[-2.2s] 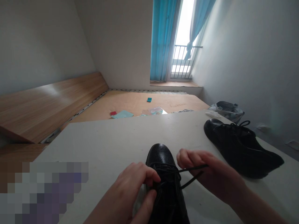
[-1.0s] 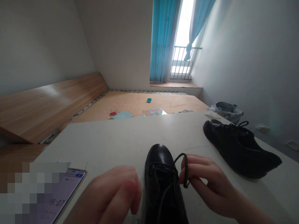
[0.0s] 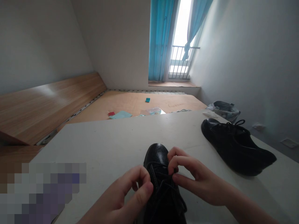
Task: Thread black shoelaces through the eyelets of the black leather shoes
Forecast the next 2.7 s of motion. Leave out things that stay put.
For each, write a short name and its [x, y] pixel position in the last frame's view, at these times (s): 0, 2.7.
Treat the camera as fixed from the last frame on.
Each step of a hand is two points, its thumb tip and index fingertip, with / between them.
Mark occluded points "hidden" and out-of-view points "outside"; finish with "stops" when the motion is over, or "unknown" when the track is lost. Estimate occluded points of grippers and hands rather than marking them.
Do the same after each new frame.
black shoelace: [164, 174] [169, 170]
left hand: [152, 184]/[149, 197] [131, 183]/[147, 158]
right hand: [172, 176]/[172, 179] [180, 171]/[178, 169]

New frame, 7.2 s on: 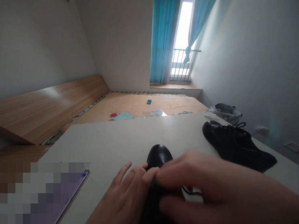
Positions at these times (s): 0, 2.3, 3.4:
black leather shoe: [159, 184] hidden [161, 192]
black shoelace: [192, 192] [192, 192] [225, 131]
right hand: [159, 204]/[177, 218] [197, 203]/[163, 170] [227, 135]/[217, 141]

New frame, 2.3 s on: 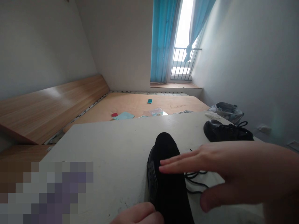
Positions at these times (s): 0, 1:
black shoelace: [195, 180] [227, 130]
right hand: [199, 201]/[165, 169] [229, 134]/[219, 139]

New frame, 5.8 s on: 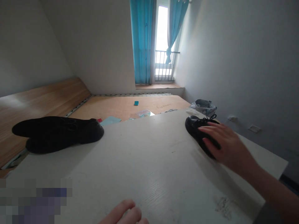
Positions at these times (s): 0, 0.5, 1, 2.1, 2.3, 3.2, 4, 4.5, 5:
black leather shoe: [203, 135] [198, 148] [141, 190] [143, 178] [144, 179] [140, 180] [137, 177] [140, 180] [142, 182]
black shoelace: [207, 119] [207, 119] [207, 119] [161, 162] [153, 166] [144, 168] [144, 171] [148, 170] [157, 162]
right hand: [202, 143]/[196, 134] [206, 160]/[210, 159] unknown

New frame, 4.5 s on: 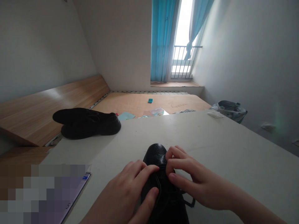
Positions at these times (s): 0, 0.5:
black shoelace: [166, 173] [177, 167]
right hand: [167, 175]/[174, 183] [208, 149]/[212, 167]

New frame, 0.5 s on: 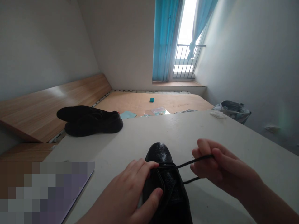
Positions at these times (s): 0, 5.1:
black shoelace: [180, 166] [165, 164]
left hand: [156, 187]/[160, 169] [137, 179]/[146, 185]
right hand: [215, 149]/[218, 167] [176, 159]/[181, 169]

